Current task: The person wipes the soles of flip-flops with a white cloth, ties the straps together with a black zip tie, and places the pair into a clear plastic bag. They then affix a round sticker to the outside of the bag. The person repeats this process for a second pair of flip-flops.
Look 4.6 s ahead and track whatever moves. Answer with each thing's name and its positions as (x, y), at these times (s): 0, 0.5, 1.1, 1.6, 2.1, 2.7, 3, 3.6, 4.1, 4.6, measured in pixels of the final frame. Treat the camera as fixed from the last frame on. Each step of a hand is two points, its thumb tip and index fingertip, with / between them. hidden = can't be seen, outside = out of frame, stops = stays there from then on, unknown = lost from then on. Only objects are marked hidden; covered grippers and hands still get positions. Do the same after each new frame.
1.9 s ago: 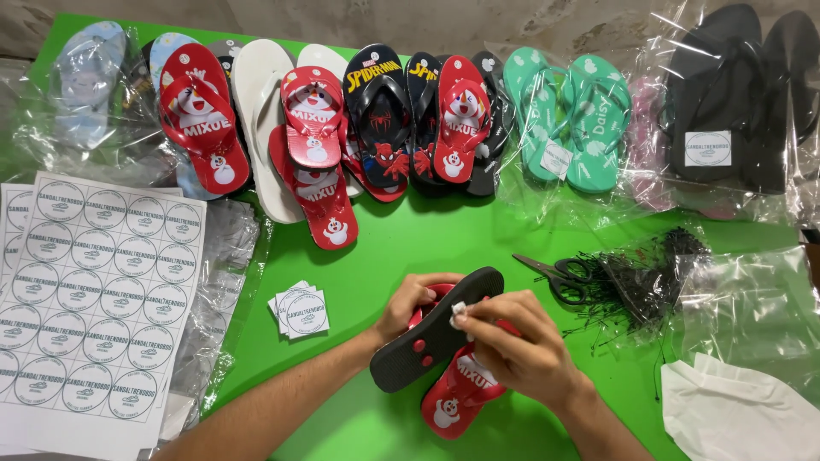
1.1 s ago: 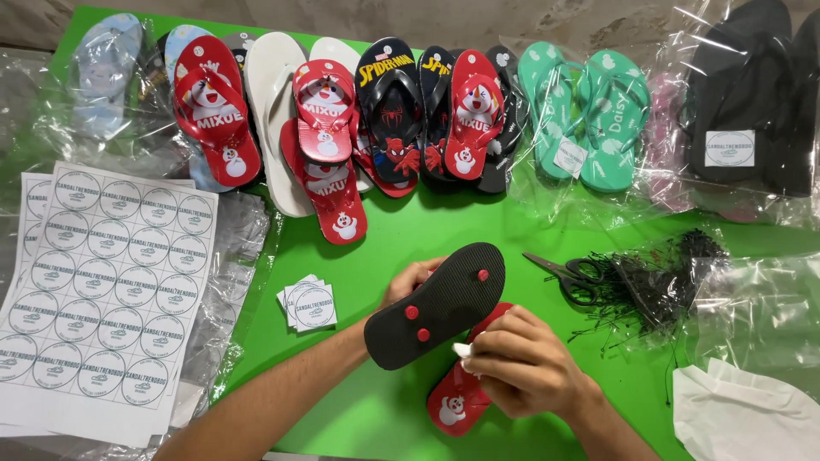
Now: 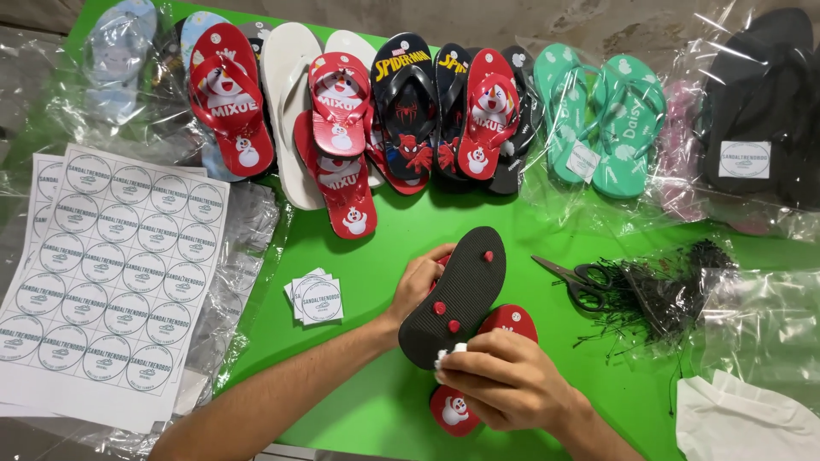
red Mixue flip-flop: (454, 297) (473, 319) (464, 308) (454, 317) (458, 314) (459, 346) (459, 331) (467, 311) (470, 298) (472, 300)
small crumpled white cloth: (448, 359) (511, 268) (513, 312) (500, 300) (526, 295) (508, 288) (521, 284) (478, 325) (435, 346) (441, 351)
left hand: (447, 265)/(463, 281) (456, 260)/(497, 278) (455, 263)/(471, 276) (460, 273)/(483, 274) (466, 271)/(490, 265) (467, 322)/(517, 310) (467, 298)/(506, 334) (452, 262)/(480, 286) (454, 261)/(507, 279) (456, 263)/(509, 283)
right hand: (458, 381)/(439, 369) (526, 285)/(513, 275) (535, 326)/(519, 323) (501, 317)/(497, 309) (532, 308)/(529, 301) (510, 304)/(511, 289) (524, 297)/(526, 284) (493, 338)/(487, 332) (448, 362)/(433, 353) (452, 368)/(436, 361)

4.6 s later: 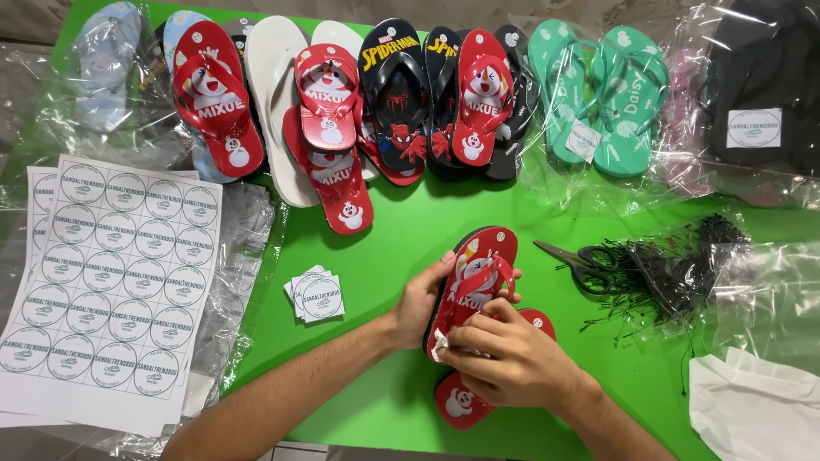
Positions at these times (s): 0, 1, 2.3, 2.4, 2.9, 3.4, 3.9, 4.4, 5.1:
red Mixue flip-flop: (471, 292) (471, 313) (476, 308) (474, 309) (473, 300) (470, 298) (461, 286) (482, 302) (489, 311)
small crumpled white cloth: (441, 344) (473, 319) (516, 263) (513, 266) (510, 284) (466, 307) (443, 326) (522, 251) (535, 248)
left hand: (454, 255)/(509, 273) (477, 274)/(509, 284) (462, 272)/(503, 284) (457, 268)/(503, 277) (451, 256)/(505, 272) (448, 255)/(495, 281) (430, 237)/(498, 259) (447, 240)/(505, 273) (468, 262)/(506, 262)
right hand: (453, 361)/(437, 355) (494, 324)/(476, 323) (522, 275)/(523, 262) (519, 277)/(518, 264) (522, 290)/(525, 285) (468, 320)/(467, 317) (452, 346)/(447, 336) (533, 264)/(529, 257) (543, 270)/(543, 256)

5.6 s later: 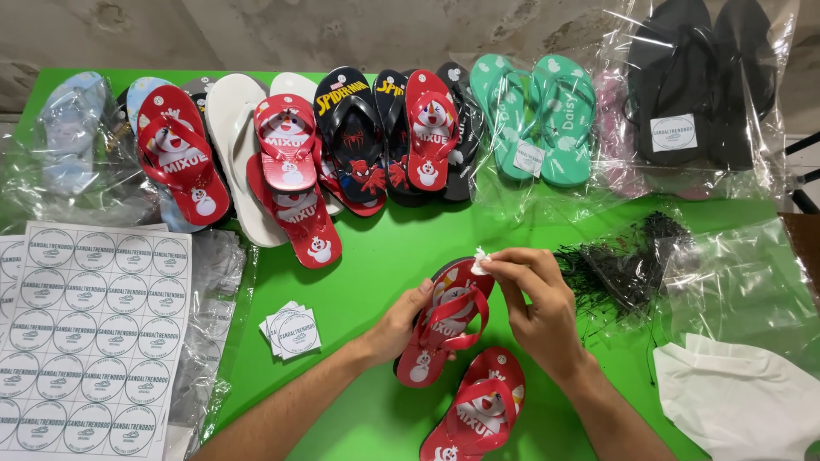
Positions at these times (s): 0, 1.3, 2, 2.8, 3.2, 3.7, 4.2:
red Mixue flip-flop: (445, 321) (410, 305) (391, 294) stops
red Mixue flip-flop: (474, 414) (479, 387) (502, 358) (454, 301) (451, 296) (447, 297) (452, 308)
small crumpled white cloth: (480, 262) hidden hidden (459, 319) (422, 351) (427, 347) (450, 316)
left hand: (432, 279)/(470, 316) (405, 270)/(409, 246) (474, 371)/(497, 313) (432, 308)/(462, 289) (416, 292)/(465, 285) (422, 296)/(458, 288) (446, 324)/(471, 297)
right hand: (503, 269)/(486, 264) (482, 330)/(485, 333) (517, 297)/(516, 300) (475, 331)/(472, 318) (443, 366)/(427, 358) (442, 364)/(430, 354) (463, 328)/(457, 319)

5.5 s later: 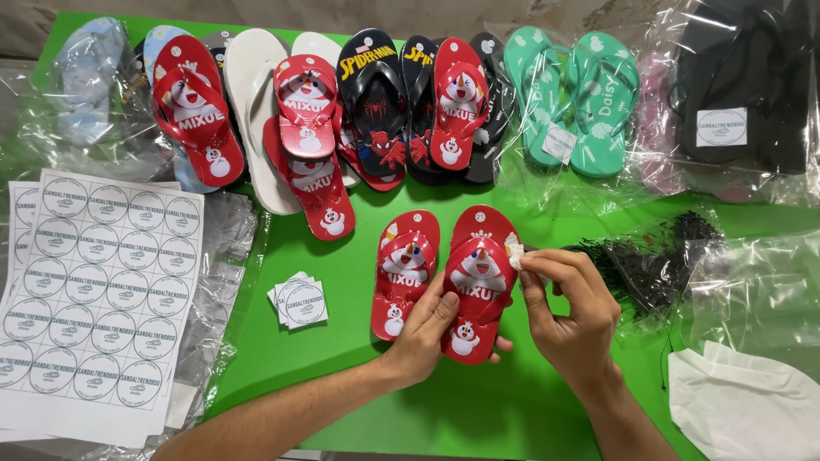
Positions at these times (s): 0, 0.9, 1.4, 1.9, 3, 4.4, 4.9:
red Mixue flip-flop: (478, 284) (487, 294) (504, 316) (504, 318) (478, 290) (472, 281) (483, 288)
small crumpled white cloth: (515, 252) (532, 262) (539, 254) (525, 254) (537, 270) (481, 322) hidden
left hand: (458, 293)/(480, 271) (466, 309)/(481, 277) (474, 326)/(503, 301) (471, 321)/(509, 301) (451, 301)/(472, 275) (446, 300)/(438, 264) (478, 322)/(481, 280)
right hand: (524, 270)/(524, 263) (530, 272)/(528, 262) (544, 263)/(545, 250) (540, 266)/(530, 255) (541, 276)/(538, 275) (480, 326)/(487, 323) (537, 291)/(541, 290)

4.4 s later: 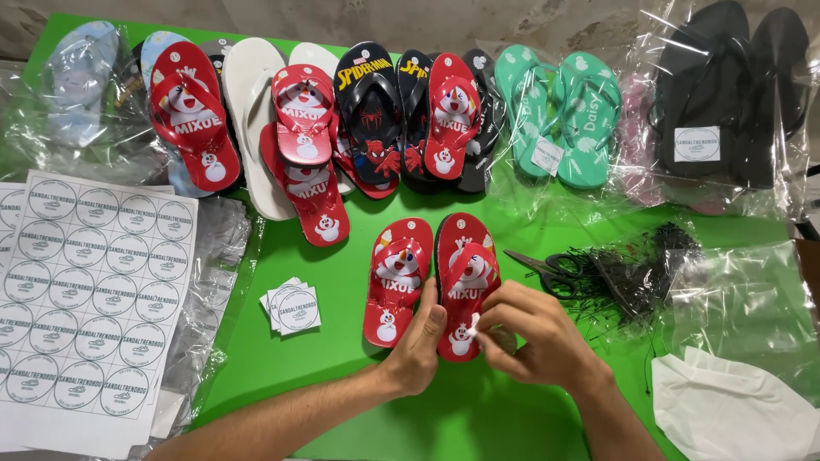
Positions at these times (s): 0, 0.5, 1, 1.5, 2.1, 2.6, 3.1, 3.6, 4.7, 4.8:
red Mixue flip-flop: (465, 287) (475, 293) (477, 293) (490, 291) (462, 305) stops
small crumpled white cloth: (474, 327) hidden hidden hidden hidden (550, 314) stops
thin black zip tie: hidden hidden hidden hidden hidden hidden (575, 323) (586, 332) (555, 342) (565, 296)
left hand: (441, 305)/(432, 270) (472, 327)/(475, 286) (474, 342)/(473, 282) (463, 344)/(475, 322) (456, 334)/(470, 318) (458, 333)/(470, 330) (417, 280)/(432, 277) (407, 274)/(420, 273) (416, 303)/(427, 299) (417, 305)/(427, 301)
right hand: (474, 330)/(481, 327) (528, 297)/(532, 297) (500, 286)/(506, 274) (520, 276)/(520, 262) (492, 294)/(497, 285) (625, 315)/(616, 310) (576, 330)/(582, 331) (590, 329)/(594, 331) (541, 299)/(531, 288) (559, 279)/(551, 265)

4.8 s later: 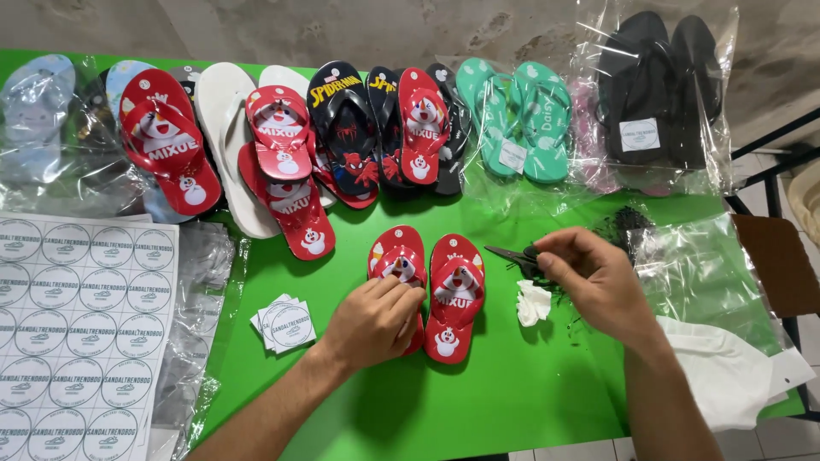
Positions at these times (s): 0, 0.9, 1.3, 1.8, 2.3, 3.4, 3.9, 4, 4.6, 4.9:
red Mixue flip-flop: (396, 284) (403, 285) (409, 290) stops
thin black zip tie: (548, 279) (510, 291) hidden hidden hidden (448, 299) stops
left hand: (412, 306)/(422, 300) (413, 288)/(413, 286) (422, 295)/(427, 290) (428, 285)/(423, 285) (427, 289)/(422, 292) (437, 302)/(443, 297) (436, 303)/(443, 289) (436, 304)/(442, 292) (439, 307)/(444, 300) (439, 308)/(442, 301)
right hand: (541, 265)/(533, 252) (513, 294)/(507, 289) (477, 299)/(473, 300) (452, 298)/(460, 301) (449, 303)/(458, 307) (456, 321)/(458, 301) (456, 316)/(455, 300) (456, 315)/(455, 298) (449, 320)/(450, 304) (450, 319)/(451, 303)

